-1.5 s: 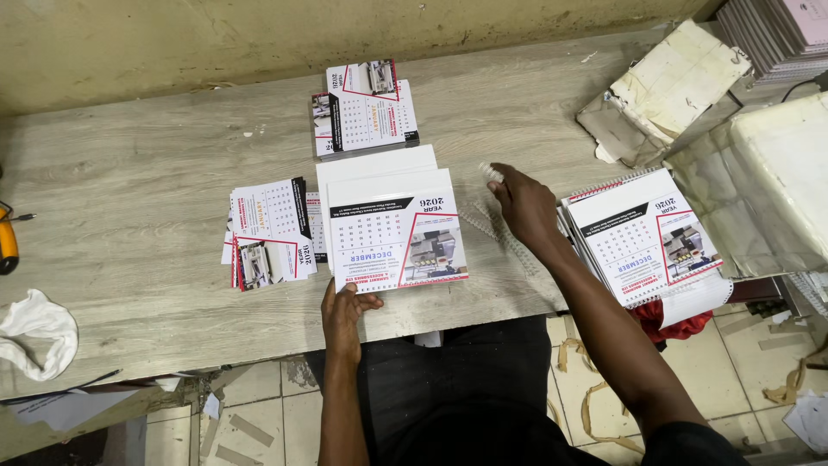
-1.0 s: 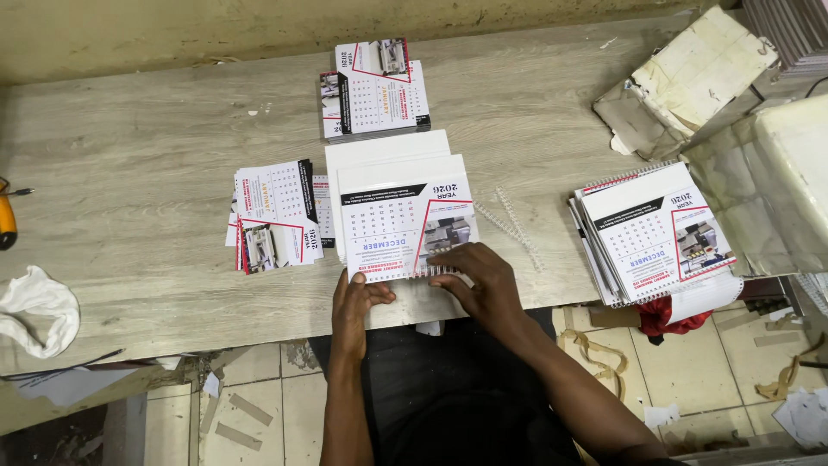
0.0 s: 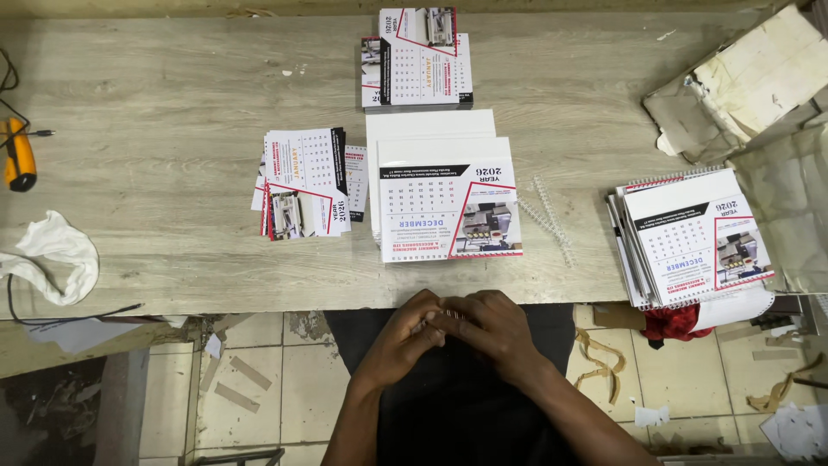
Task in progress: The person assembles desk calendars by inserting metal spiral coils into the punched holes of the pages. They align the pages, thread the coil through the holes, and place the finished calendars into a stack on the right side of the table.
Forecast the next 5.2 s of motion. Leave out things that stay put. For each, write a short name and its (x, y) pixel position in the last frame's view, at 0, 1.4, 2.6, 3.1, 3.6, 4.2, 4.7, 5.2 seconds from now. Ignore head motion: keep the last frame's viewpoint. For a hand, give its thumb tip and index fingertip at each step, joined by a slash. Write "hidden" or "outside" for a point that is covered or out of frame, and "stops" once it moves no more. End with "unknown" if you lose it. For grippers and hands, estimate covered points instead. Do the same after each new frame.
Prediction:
white spiral binding coil: (448, 315) (452, 262) stops
left hand: (447, 325)/(452, 325) (399, 255)/(405, 266) (400, 258)/(409, 260) (400, 258)/(411, 260) (401, 254)/(410, 262) (401, 254)/(411, 260) (403, 255)/(410, 265) (405, 255)/(411, 268)
right hand: (454, 322)/(433, 313) (490, 265)/(509, 252) (497, 256)/(535, 233) (498, 252)/(518, 237) (501, 243)/(515, 236) (507, 249)/(528, 241) (501, 250)/(513, 240) (487, 251)/(497, 246)

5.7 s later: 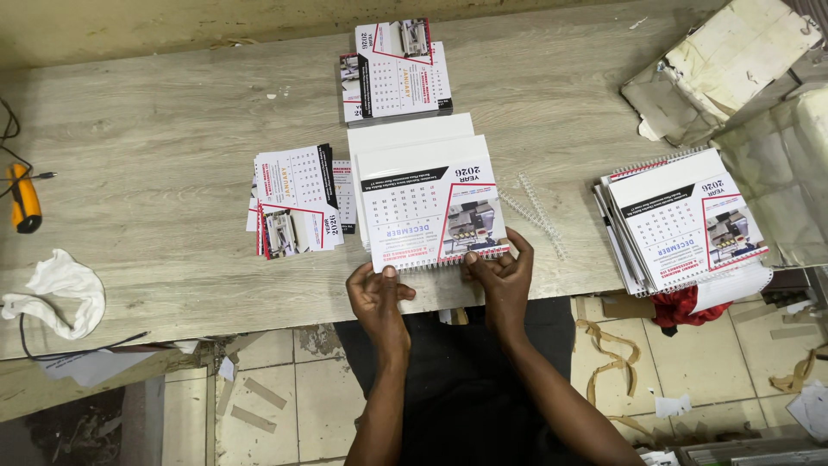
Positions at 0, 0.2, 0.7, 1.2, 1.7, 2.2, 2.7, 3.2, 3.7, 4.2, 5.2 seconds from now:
left hand: (388, 270)/(372, 263) (389, 271)/(370, 263) (388, 271)/(373, 263) (388, 269)/(373, 265) (393, 264)/(388, 258) (394, 259)/(401, 276) (391, 258)/(400, 283) (415, 259)/(419, 276) (438, 263)/(443, 280) (458, 266)/(462, 284) (418, 269)/(422, 294)
right hand: (468, 254)/(505, 230) (471, 257)/(513, 236) (468, 256)/(507, 240) (466, 254)/(503, 243) (398, 264)/(398, 277) (406, 262)/(403, 279) (432, 255)/(425, 273) (440, 258)/(434, 278) (470, 257)/(470, 272) (484, 256)/(483, 268) (466, 273)/(471, 275)

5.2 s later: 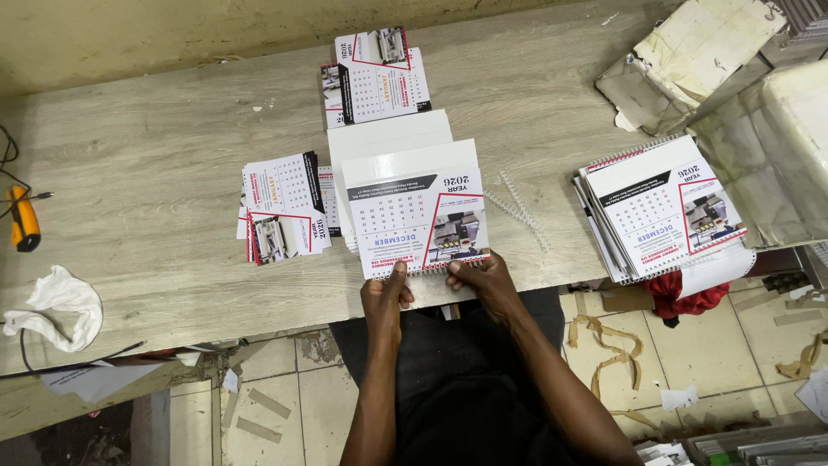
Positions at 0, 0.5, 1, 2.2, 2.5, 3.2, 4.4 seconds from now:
desk calendar with December page: (415, 208) (412, 214) (489, 212) (664, 193) stops
white spiral binding coil: (428, 269) (425, 275) (543, 259) (630, 144) stops
white punched calendar base: hidden hidden (381, 176) (401, 169) (412, 199) (370, 183) (370, 183)
left hand: (403, 264)/(409, 289) (382, 269)/(391, 285) (434, 300)/(452, 297) (395, 294)/(405, 291) (353, 289)/(359, 285) (320, 193)/(295, 195) (243, 251)/(231, 237)
right hand: (449, 265)/(456, 267) (450, 265)/(455, 271) (515, 260)/(516, 252) (434, 227)/(430, 197) (466, 242)/(447, 227) (480, 274)/(484, 261) (290, 271)/(314, 234)

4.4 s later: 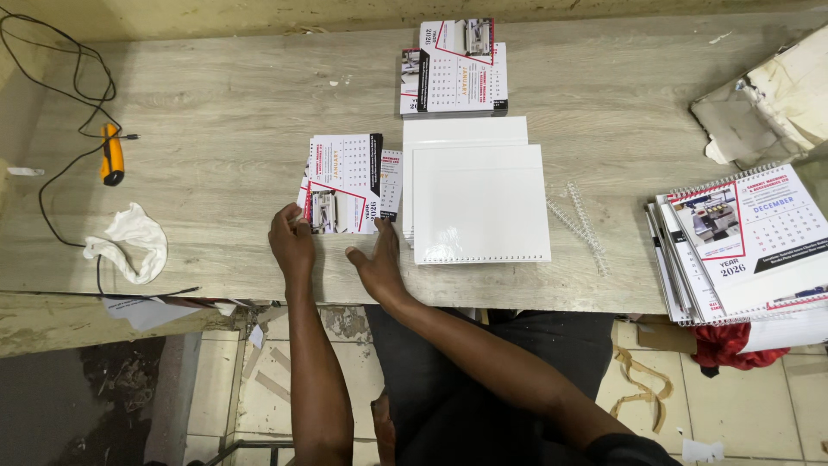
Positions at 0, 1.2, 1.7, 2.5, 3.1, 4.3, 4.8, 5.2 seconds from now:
set of printed calendar pages: (343, 184) (336, 286) (483, 224) (499, 216) (497, 197) (477, 223) stops
white punched calendar base: (480, 203) (480, 203) (480, 203) (480, 203) (509, 174) (482, 201) stops
left hand: (304, 223)/(296, 208) (291, 333)/(288, 331) (428, 239)/(419, 211) (420, 248)/(410, 237) (428, 209)/(434, 199) (426, 265)/(433, 266) (426, 257)/(434, 260) (402, 262)/(425, 270)
right hand: (350, 251)/(376, 219) (371, 314)/(372, 274) (524, 232)/(530, 207) (543, 234)/(563, 197) (545, 207)/(588, 155) (543, 229)/(541, 220) (587, 251)/(596, 232) (590, 242)/(593, 226)

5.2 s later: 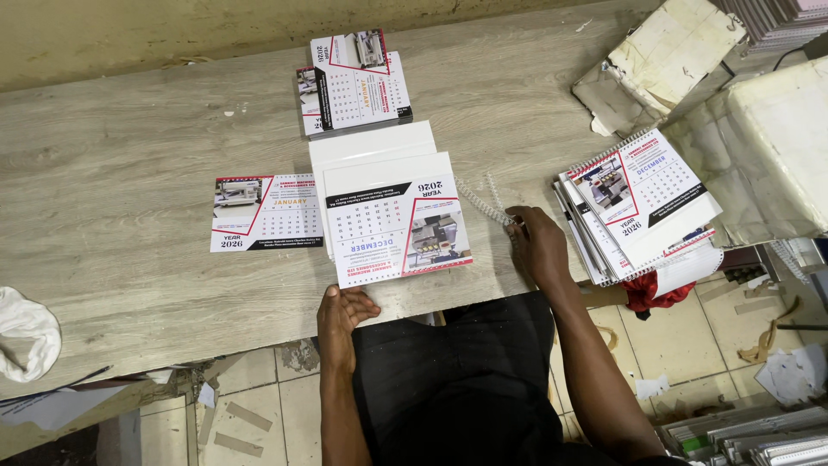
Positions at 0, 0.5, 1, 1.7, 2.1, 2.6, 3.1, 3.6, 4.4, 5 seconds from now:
white spiral binding coil: (486, 208) (489, 215) (503, 175) (452, 307) (389, 318) (360, 287) (394, 277) (405, 278) (401, 268) (398, 269)
left hand: (331, 287)/(358, 289) (343, 300)/(363, 302) (378, 310)/(391, 312) (454, 304)/(461, 295) (404, 331)/(401, 310) (358, 297)/(365, 287) (351, 281)/(365, 289) (355, 282)/(363, 286) (351, 276)/(362, 289) (366, 268)/(381, 283)
right hand: (508, 228)/(507, 213) (509, 227)/(507, 211) (538, 225)/(541, 216) (460, 356)/(445, 346) (421, 323)/(408, 311) (376, 286)/(363, 277) (377, 325)/(377, 315) (386, 276)/(386, 291) (378, 270)/(383, 286) (412, 260)/(406, 282)

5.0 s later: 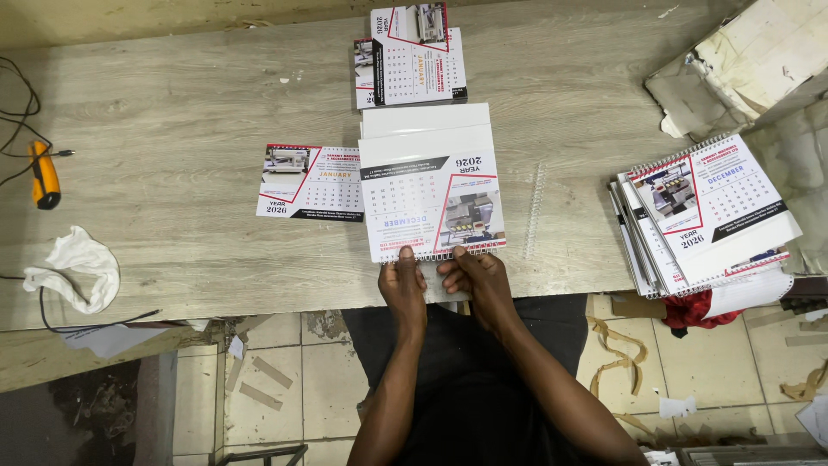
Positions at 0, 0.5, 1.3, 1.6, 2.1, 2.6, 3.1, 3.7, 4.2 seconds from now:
white spiral binding coil: (441, 254) (443, 252) (445, 257) (449, 258) (454, 262) (707, 253) (747, 264) (756, 270) (756, 270)
set of printed calendar pages: (432, 206) (434, 205) (436, 207) (441, 209) (444, 212) (669, 201) (723, 224) stops
white punched calendar base: (431, 189) (432, 189) (436, 191) (440, 193) (443, 198) (651, 183) (715, 209) (721, 216) (721, 216)
white punched calendar base: hidden hidden hidden hidden hidden (436, 164) (436, 164) (429, 168) (443, 195)
left hand: (406, 248)/(418, 265) (441, 252)/(446, 263) (441, 247)/(449, 272) (402, 255)/(406, 266) (417, 260)/(412, 264) (449, 290)/(447, 260) (376, 279)/(373, 264) (374, 293)/(376, 283) (308, 199)/(307, 175)
right hand: (452, 246)/(443, 266) (470, 245)/(464, 260) (472, 251)/(468, 258) (477, 247)/(476, 256) (463, 245)/(458, 267) (721, 226)/(741, 202) (778, 242)/(799, 245) (461, 233)/(455, 194) (493, 287)/(492, 270)

